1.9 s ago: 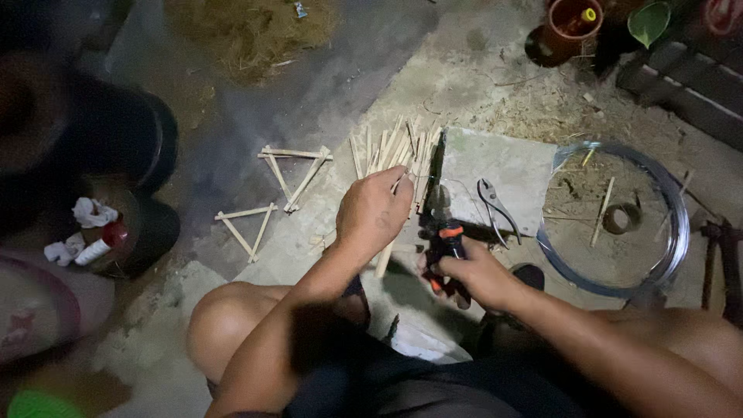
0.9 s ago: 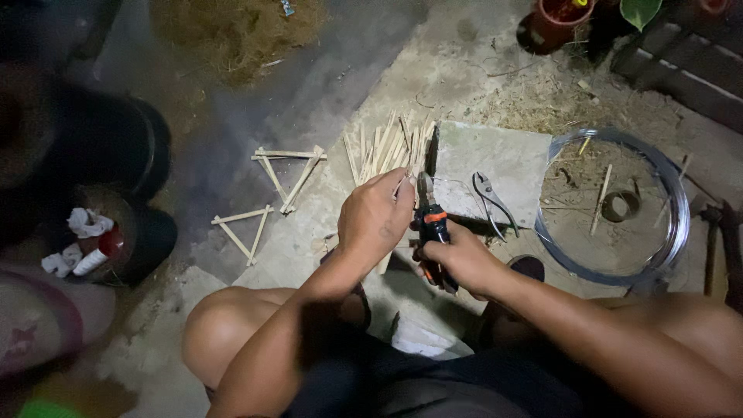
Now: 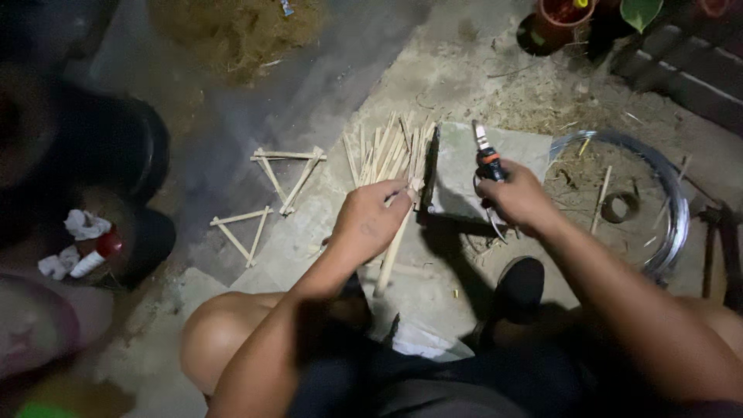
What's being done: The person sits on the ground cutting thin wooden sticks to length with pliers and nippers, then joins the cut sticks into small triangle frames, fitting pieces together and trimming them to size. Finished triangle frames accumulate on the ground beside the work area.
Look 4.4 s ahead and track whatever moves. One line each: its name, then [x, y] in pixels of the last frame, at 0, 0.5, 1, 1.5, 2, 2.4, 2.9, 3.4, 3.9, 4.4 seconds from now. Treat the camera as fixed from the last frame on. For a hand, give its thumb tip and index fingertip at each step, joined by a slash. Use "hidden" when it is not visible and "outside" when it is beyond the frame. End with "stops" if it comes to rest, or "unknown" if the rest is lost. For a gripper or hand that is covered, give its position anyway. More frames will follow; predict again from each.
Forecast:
black and orange wire cutters: [490, 166] [441, 214] [466, 218] [482, 215] [484, 220] [480, 226] [473, 221] [468, 224] [504, 184] [498, 185]
wooden stick triangle frame: [389, 246] [319, 234] [324, 234] [323, 229] [323, 228] [324, 228] [317, 224] [316, 223] [390, 250] [387, 249]
right hand: [480, 183]/[483, 167] [500, 254]/[445, 241] [474, 256]/[426, 256] [472, 253]/[425, 254] [469, 260]/[419, 254] [468, 264]/[419, 258] [462, 253]/[435, 265] [464, 256]/[438, 245] [510, 190]/[523, 176] [495, 198]/[495, 185]

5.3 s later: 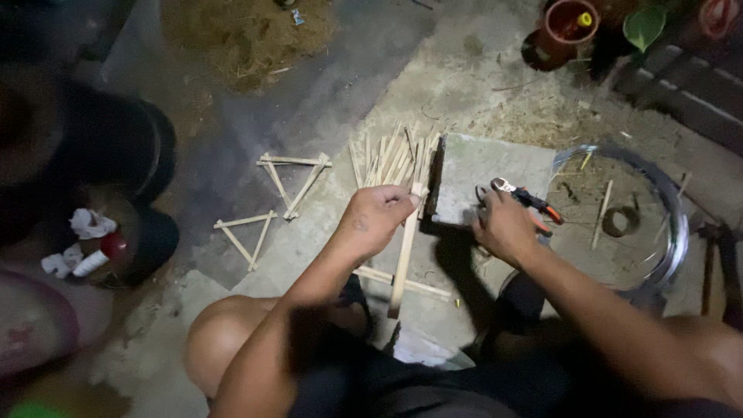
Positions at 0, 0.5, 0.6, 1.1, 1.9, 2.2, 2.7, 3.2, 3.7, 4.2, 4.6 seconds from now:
gray metal slip-joint pliers: [484, 203] [484, 203] [484, 203] [484, 203] [484, 203] [495, 207] [491, 207] [624, 166] [519, 202] [462, 224] [456, 229]
wooden stick triangle frame: [397, 258] [404, 283] [404, 283] [402, 291] [400, 256] [408, 254] [415, 239] [421, 191] [425, 192] [332, 232] [331, 235]
left hand: [416, 201]/[410, 213] [439, 227]/[432, 234] [438, 228]/[429, 237] [438, 235]/[429, 241] [415, 209]/[411, 210] [417, 208]/[417, 202] [421, 209]/[417, 188] [423, 204]/[423, 177] [423, 203]/[425, 178] [414, 206]/[418, 179] [407, 216]/[417, 191]
right hand: [473, 218]/[484, 199] [450, 233]/[442, 214] [451, 231]/[442, 216] [452, 233]/[441, 224] [503, 205]/[507, 198] [506, 228]/[509, 222] [489, 215]/[503, 218] [592, 178]/[582, 146] [509, 230]/[485, 185] [481, 263]/[455, 210] [478, 264]/[449, 209]

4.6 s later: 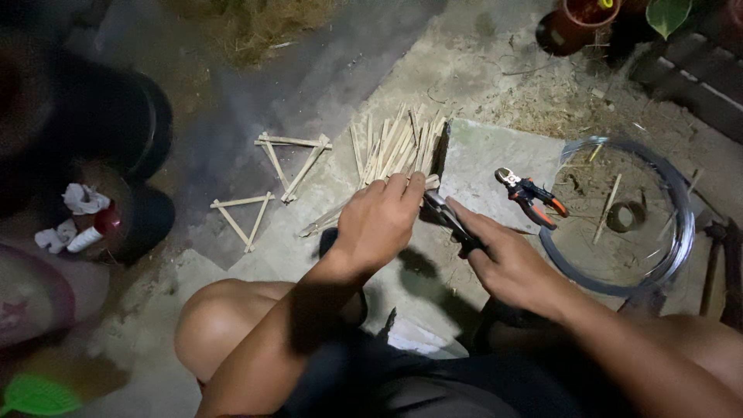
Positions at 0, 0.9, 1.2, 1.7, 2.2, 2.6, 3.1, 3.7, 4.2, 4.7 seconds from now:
gray metal slip-joint pliers: [454, 224] [450, 219] [452, 220] [445, 216] [455, 239] [457, 235] [453, 230] [449, 229] [469, 232] [471, 234]
wooden stick triangle frame: [327, 221] [325, 226] [325, 225] [323, 234] [410, 197] [415, 194] [317, 227] [319, 228] [413, 204] [415, 209]
left hand: [407, 205]/[418, 179] [417, 199]/[416, 182] [414, 197]/[413, 188] [401, 210]/[395, 213] [403, 198]/[407, 184] [410, 202]/[415, 186] [398, 208]/[410, 189] [394, 207]/[410, 185] [412, 193]/[417, 172] [412, 193]/[418, 174]
right hand: [476, 256]/[451, 198] [452, 242]/[451, 257] [452, 241]/[462, 243] [466, 234]/[462, 213] [457, 260]/[434, 251] [455, 254]/[438, 255] [452, 253]/[445, 256] [458, 259]/[445, 226] [472, 254]/[430, 231] [470, 252]/[432, 235]

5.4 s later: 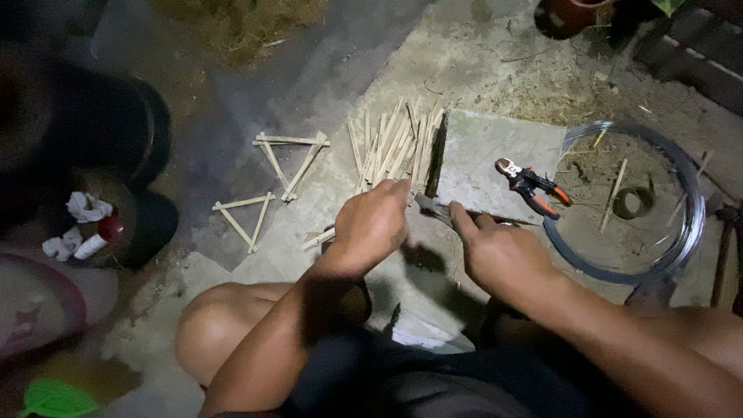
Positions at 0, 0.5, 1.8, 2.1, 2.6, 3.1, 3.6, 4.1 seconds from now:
gray metal slip-joint pliers: [446, 216] [455, 224] [446, 207] [484, 191] [460, 221] [458, 227] [473, 215] [458, 228]
wooden stick triangle frame: [325, 236] [403, 205] [407, 194] [388, 213] [386, 215] [394, 217] [407, 210] [420, 198]
left hand: [400, 208]/[406, 189] [406, 180]/[406, 161] [409, 190]/[413, 172] [379, 157]/[384, 150] [376, 159]/[380, 152] [395, 169]/[396, 162] [409, 184]/[405, 161] [416, 189]/[418, 166]
right hand: [477, 245]/[458, 205] [473, 240]/[441, 223] [487, 243]/[458, 193] [445, 222]/[466, 200] [435, 263]/[455, 209] [438, 256]/[460, 216] [472, 233]/[448, 222] [477, 241]/[432, 242]

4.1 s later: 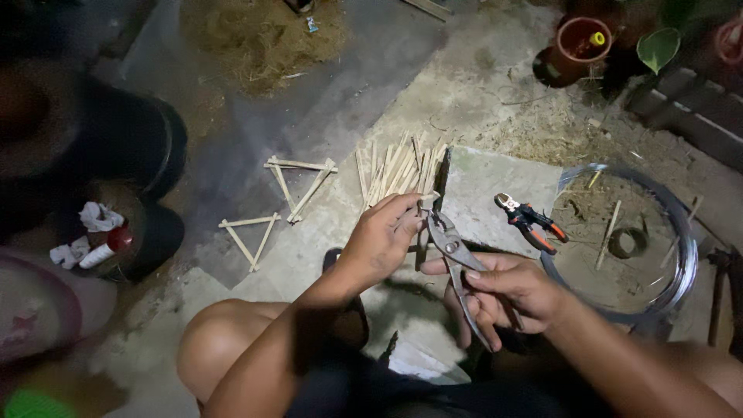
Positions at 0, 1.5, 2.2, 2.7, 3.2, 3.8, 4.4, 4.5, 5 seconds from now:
gray metal slip-joint pliers: [456, 258] [454, 257] [445, 237] [458, 247] [452, 256] [455, 248] [445, 245] [445, 254] [453, 248]
wooden stick triangle frame: [421, 226] [420, 237] [415, 221] [410, 238] [420, 214] [421, 215] [413, 221] [415, 216] [420, 215]
left hand: [418, 218]/[421, 197] [419, 223]/[422, 196] [409, 225]/[409, 202] [412, 209]/[410, 183] [417, 216]/[423, 195] [417, 222]/[421, 195] [409, 222]/[412, 200] [409, 222]/[414, 194] [415, 223]/[417, 199]
right hand: [475, 271]/[431, 270] [464, 272]/[438, 278] [467, 259]/[466, 247] [458, 264]/[438, 253] [462, 274]/[427, 263] [452, 264]/[446, 276] [447, 268]/[440, 265] [448, 269]/[426, 262] [457, 264]/[433, 262]

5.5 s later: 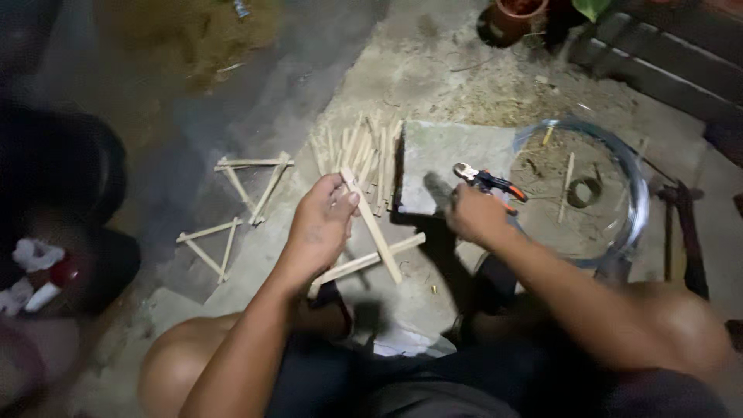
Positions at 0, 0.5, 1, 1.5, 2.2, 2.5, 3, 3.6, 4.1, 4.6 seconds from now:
black and orange wire cutters: [488, 182] [486, 184] [451, 175] [416, 213] [408, 215] [411, 213] [415, 220] [423, 212] [427, 220] [420, 205]
wooden stick triangle frame: [366, 244] [376, 246] [390, 251] [393, 260] [393, 263] [391, 264] [389, 269] [382, 260] [381, 258] [386, 274]
left hand: [356, 196]/[357, 185] [366, 205]/[364, 178] [382, 200]/[389, 199] [387, 209]/[396, 204] [388, 213]/[397, 207] [387, 216]/[397, 211] [388, 222]/[396, 214] [385, 208]/[393, 203] [387, 207]/[393, 200] [388, 218]/[395, 218]
right hand: [449, 202]/[464, 197] [485, 210]/[495, 173] [457, 196]/[458, 171] [443, 228]/[428, 169] [434, 228]/[420, 175] [436, 227]/[428, 188] [432, 227]/[432, 207] [432, 225]/[437, 187] [440, 223]/[445, 181] [443, 216]/[447, 165]

